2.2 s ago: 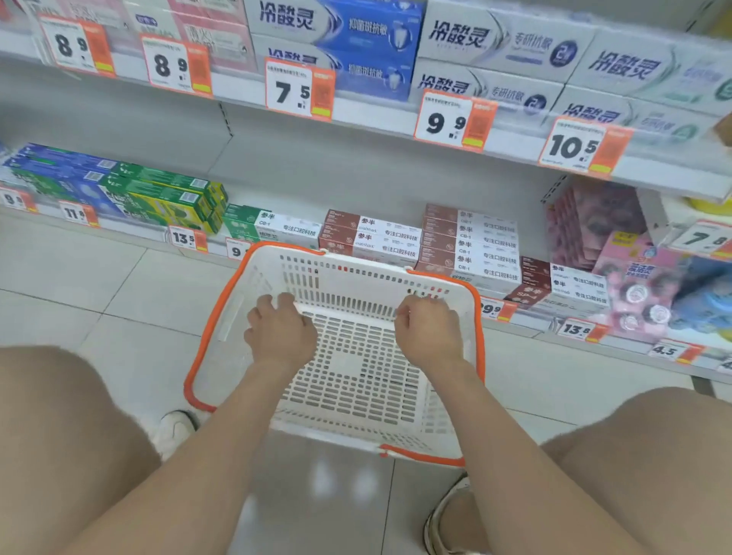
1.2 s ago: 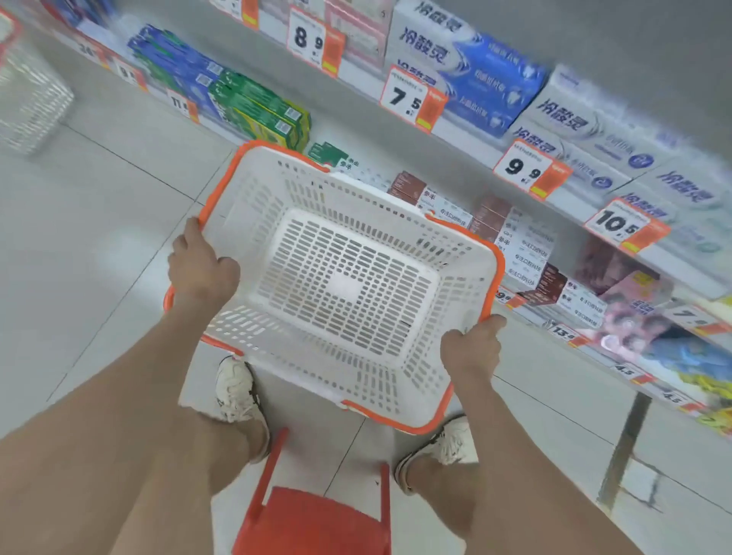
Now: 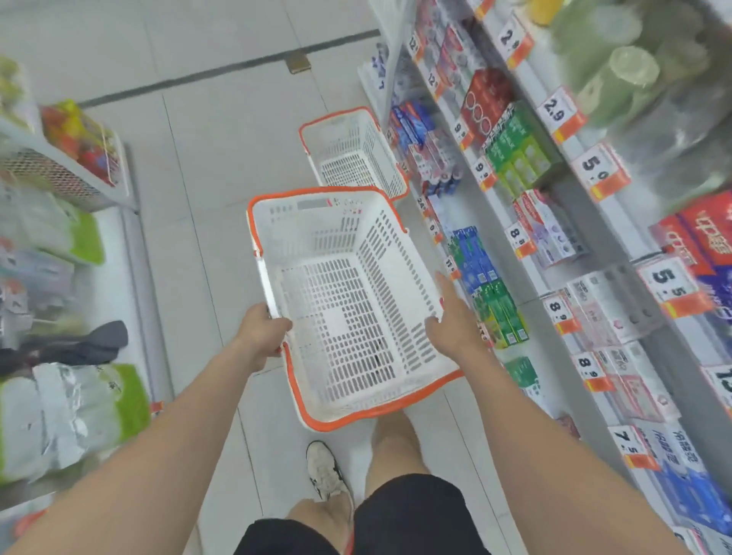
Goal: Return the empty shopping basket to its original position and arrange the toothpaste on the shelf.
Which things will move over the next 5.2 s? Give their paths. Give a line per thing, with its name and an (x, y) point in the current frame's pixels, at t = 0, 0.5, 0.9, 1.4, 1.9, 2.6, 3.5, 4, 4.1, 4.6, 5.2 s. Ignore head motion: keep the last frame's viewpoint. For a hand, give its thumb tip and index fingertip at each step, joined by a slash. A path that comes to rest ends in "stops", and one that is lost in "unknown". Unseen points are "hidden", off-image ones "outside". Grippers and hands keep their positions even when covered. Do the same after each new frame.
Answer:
white shopping basket with orange handles: (341, 309) (339, 145) (335, 92) (348, 135) (350, 163) (335, 130) stops
left hand: (286, 329)/(291, 319) (283, 158)/(285, 155) (292, 103)/(288, 95) (318, 147)/(309, 142) (323, 172)/(322, 168) (309, 116)/(308, 118) outside (408, 1)/outside (408, 2)/outside (409, 13)/outside (425, 36)/(428, 35)
right hand: (430, 321)/(437, 273) (427, 144)/(407, 107) (406, 89)/(385, 59) (405, 135)/(385, 117) (391, 171)/(400, 152) (375, 123)/(377, 121) outside/(409, 4) (441, 32)/(452, 18) (442, 31)/(455, 15) (450, 39)/(455, 19) (458, 58)/(477, 43)

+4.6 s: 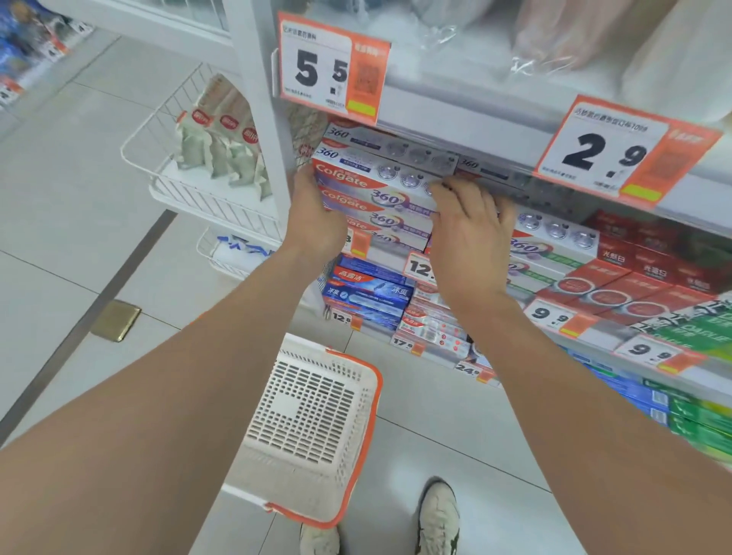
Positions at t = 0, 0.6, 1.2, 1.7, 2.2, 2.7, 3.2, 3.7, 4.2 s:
left hand: (326, 221)/(330, 172) (408, 248)/(408, 238) (446, 226)/(463, 198) (561, 270)/(585, 253) (596, 284)/(622, 259) (726, 336)/outside outside outside outside
right hand: (456, 220)/(441, 183) (520, 249)/(549, 208) (555, 255)/(553, 214) (703, 310)/(704, 284) (677, 312)/(676, 274) outside outside outside outside

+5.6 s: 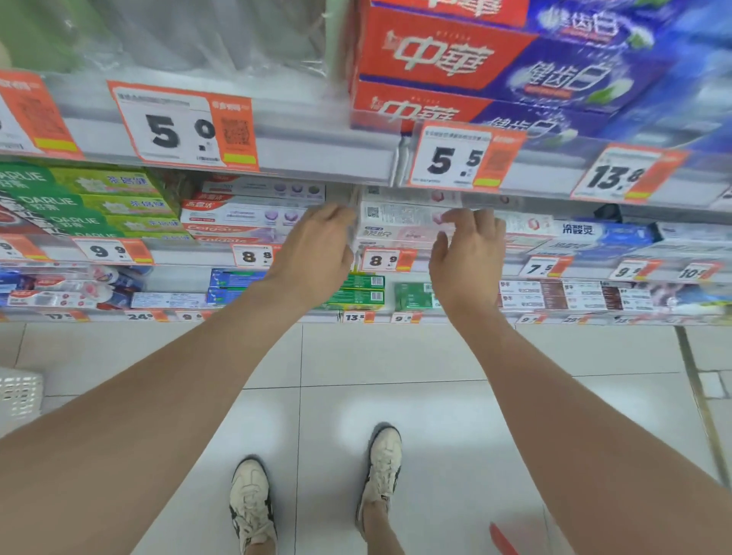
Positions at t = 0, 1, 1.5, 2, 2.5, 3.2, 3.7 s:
left hand: (334, 245)/(346, 224) (354, 237)/(379, 192) (375, 242)/(390, 200) (463, 249)/(469, 220) (472, 243)/(472, 223) (550, 281)/(545, 277) (620, 264)/(629, 235)
right hand: (448, 239)/(448, 221) (453, 243)/(442, 193) (461, 252)/(453, 205) (549, 249)/(554, 223) (555, 247)/(537, 214) (603, 303)/(585, 295) (692, 260)/(698, 227)

